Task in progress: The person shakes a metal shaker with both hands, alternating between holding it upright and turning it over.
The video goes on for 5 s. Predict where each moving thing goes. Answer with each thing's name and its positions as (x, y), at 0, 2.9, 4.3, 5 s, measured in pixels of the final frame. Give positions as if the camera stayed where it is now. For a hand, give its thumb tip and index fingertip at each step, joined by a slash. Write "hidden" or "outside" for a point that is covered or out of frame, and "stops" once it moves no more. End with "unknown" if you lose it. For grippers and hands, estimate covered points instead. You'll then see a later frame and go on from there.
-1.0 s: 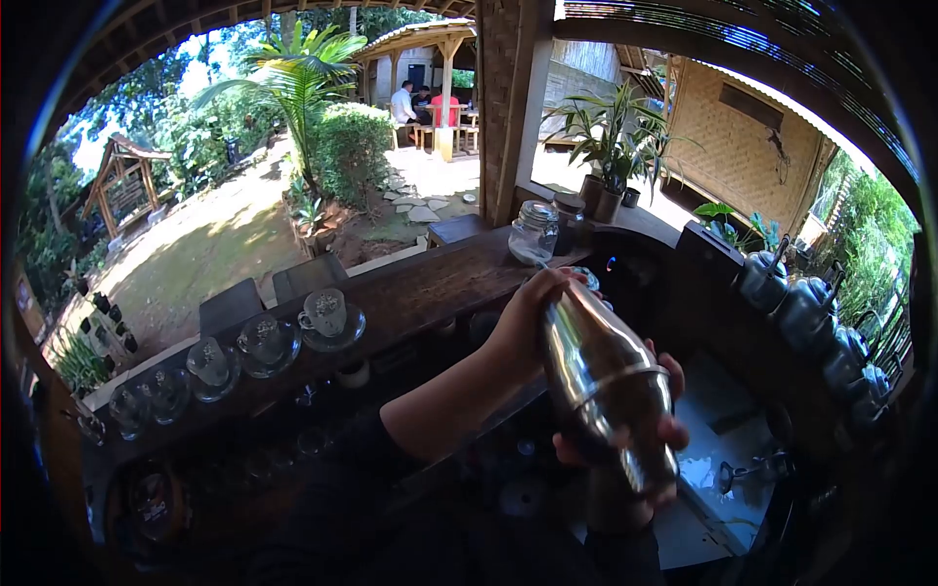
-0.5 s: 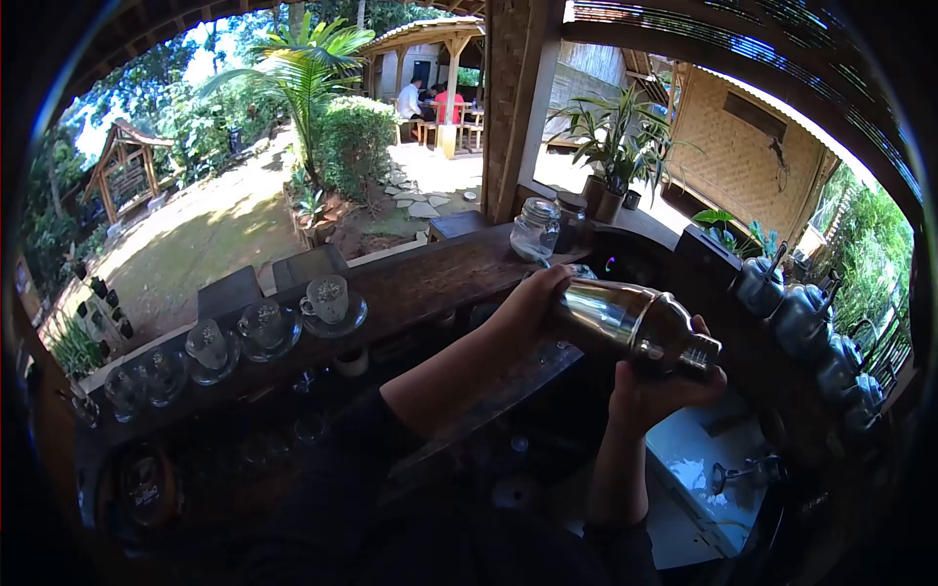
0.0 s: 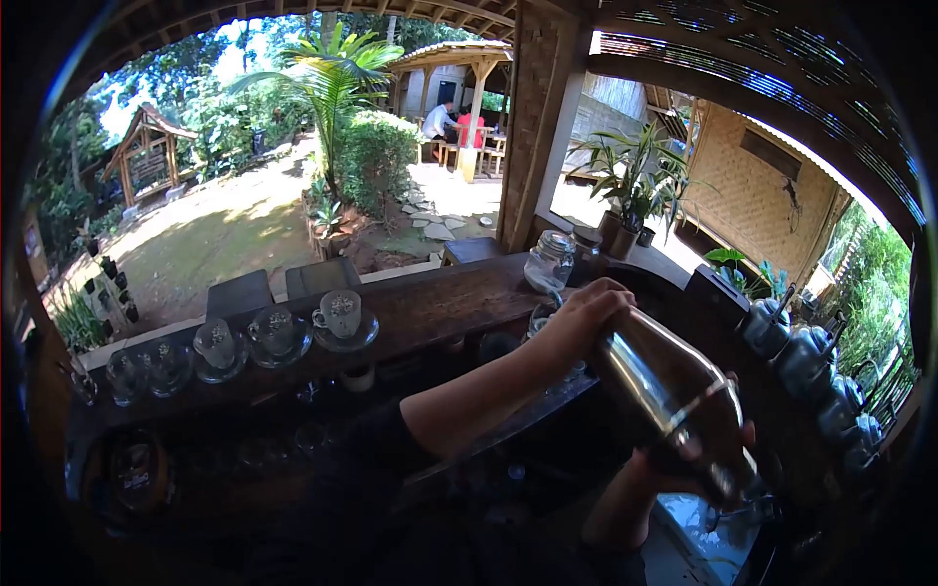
stainless steel cocktail shaker: (674, 398) (210, 558) (177, 474) (207, 531)
left hand: (622, 296)/(630, 304) (149, 463)/(161, 453) (164, 456)/(164, 433) (152, 440)/(165, 427)
right hand: (641, 405)/(736, 410) outside (218, 546)/(192, 550) outside

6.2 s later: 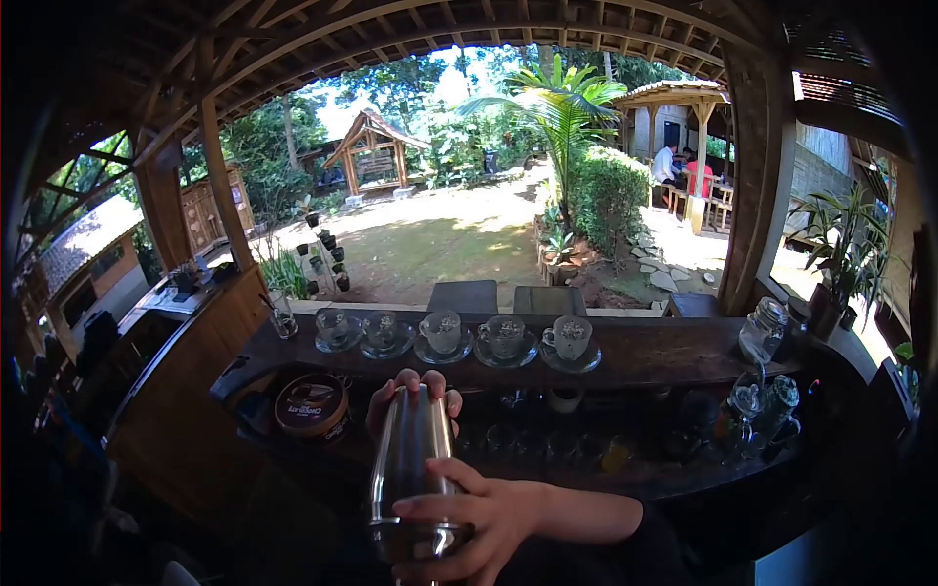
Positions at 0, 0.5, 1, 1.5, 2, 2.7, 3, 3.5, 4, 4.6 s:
stainless steel cocktail shaker: (413, 483) (615, 409) (767, 382) (797, 419) (768, 463) (782, 413) (787, 381) (779, 397) (745, 465) (774, 391)
left hand: (395, 377)/(419, 380) (572, 354)/(596, 360) (718, 324)/(726, 330) (760, 324)/(762, 336) (764, 330)/(775, 330) (741, 313)/(757, 334) (737, 310)/(750, 325) (739, 323)/(755, 340) (746, 337)/(763, 348) (726, 340)/(735, 353)
right hand: (439, 546)/(430, 585) (587, 465)/(661, 428) (721, 414)/(826, 424) (746, 422)/(842, 450) (793, 523)/(836, 442) (739, 442)/(830, 462) (740, 420)/(829, 440) (738, 437)/(818, 447) (698, 503)/(779, 511) (732, 424)/(819, 439)

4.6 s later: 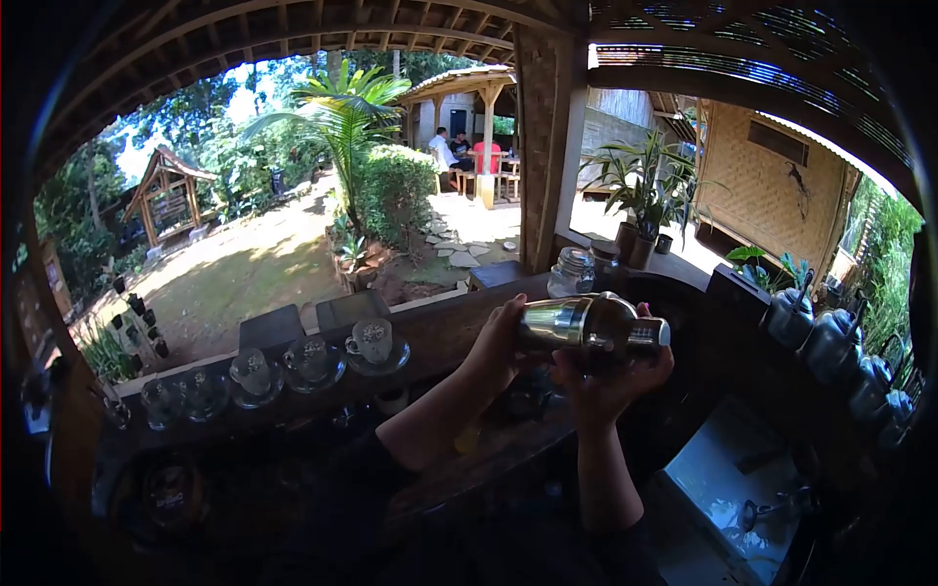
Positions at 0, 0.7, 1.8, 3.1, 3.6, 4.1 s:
stainless steel cocktail shaker: (589, 328) (601, 370) (583, 419) (251, 557) (224, 493) (240, 527)
left hand: (522, 297)/(537, 306) (532, 289)/(551, 292) (514, 300)/(535, 292) (188, 471)/(194, 456) (216, 479)/(212, 464) (201, 474)/(188, 469)
right hand: (552, 373)/(659, 356) (559, 379)/(667, 371) (541, 350)/(647, 337) outside (270, 545)/(246, 567) (281, 564)/outside

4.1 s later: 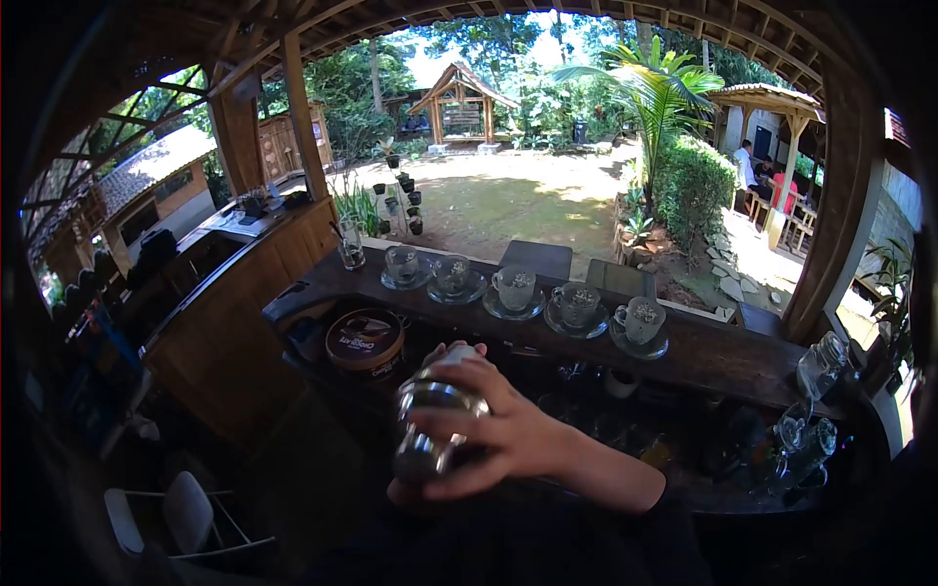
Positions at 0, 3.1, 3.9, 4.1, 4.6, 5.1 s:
stainless steel cocktail shaker: (440, 415) (457, 386) (474, 387) (460, 463) (487, 433) (517, 353)
left hand: (431, 348)/(424, 339) (444, 358)/(459, 347) (447, 349)/(482, 331) (459, 345)/(492, 340) (486, 356)/(511, 350) (487, 352)/(512, 338)
right hand: (446, 466)/(428, 485) (464, 448)/(455, 446) (484, 454)/(474, 459) (475, 519)/(464, 571) (492, 481)/(459, 513) (518, 414)/(491, 402)

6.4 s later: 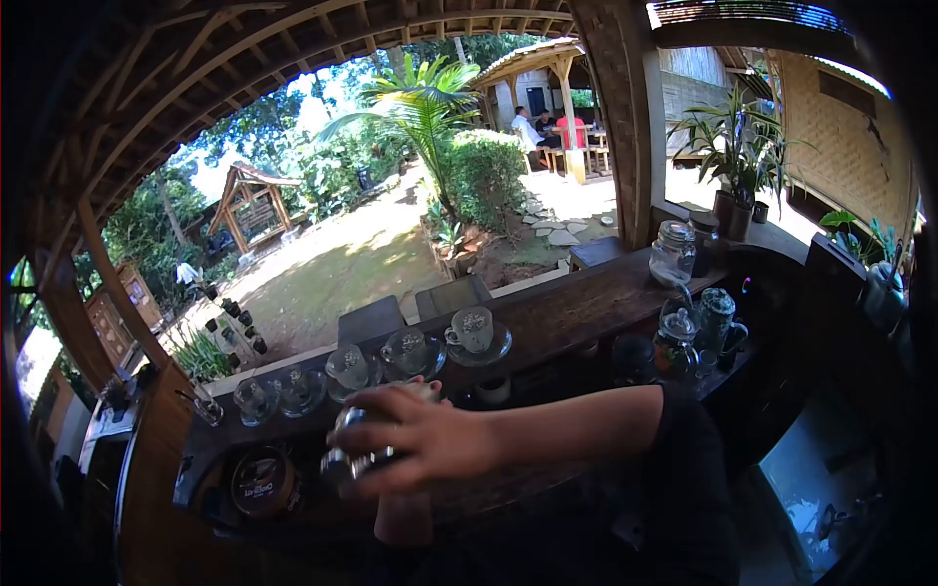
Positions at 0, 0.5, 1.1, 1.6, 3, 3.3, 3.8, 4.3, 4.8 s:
stainless steel cocktail shaker: (369, 439) (479, 456) (735, 360) (777, 389) (720, 457) (719, 459) (699, 454) (723, 378) (734, 367)
left hand: (372, 388)/(402, 375) (446, 365)/(476, 354) (678, 310)/(709, 328) (697, 330)/(724, 344) (649, 341)/(699, 332) (659, 349)/(710, 342) (638, 349)/(701, 341) (667, 322)/(696, 333) (662, 331)/(686, 342)
right hand: (400, 489)/(367, 500) (511, 505)/(511, 542) (696, 421)/(799, 400) (762, 460)/(857, 451) (709, 493)/(741, 443) (704, 473)/(815, 425) (671, 469)/(784, 429) (677, 406)/(782, 420) (707, 400)/(810, 380)

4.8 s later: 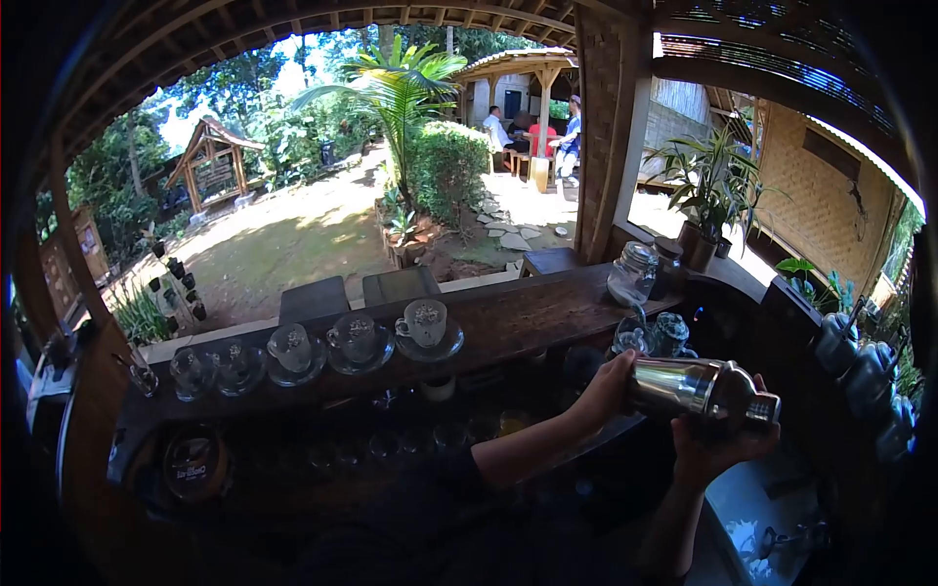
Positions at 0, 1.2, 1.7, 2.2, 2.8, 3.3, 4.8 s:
stainless steel cocktail shaker: (701, 393) (633, 372) (369, 408) (276, 520) (262, 532) (244, 460) (279, 580)
left hand: (629, 350)/(649, 362) (563, 341)/(594, 341) (367, 395)/(382, 381) (266, 456)/(276, 442) (231, 466)/(236, 448) (248, 462)/(254, 438) (197, 493)/(215, 488)
right hand: (679, 422)/(775, 411) (637, 423)/(682, 348) (379, 469)/(338, 426) (305, 562)/outside (304, 582)/outside (279, 530)/(224, 505) outside

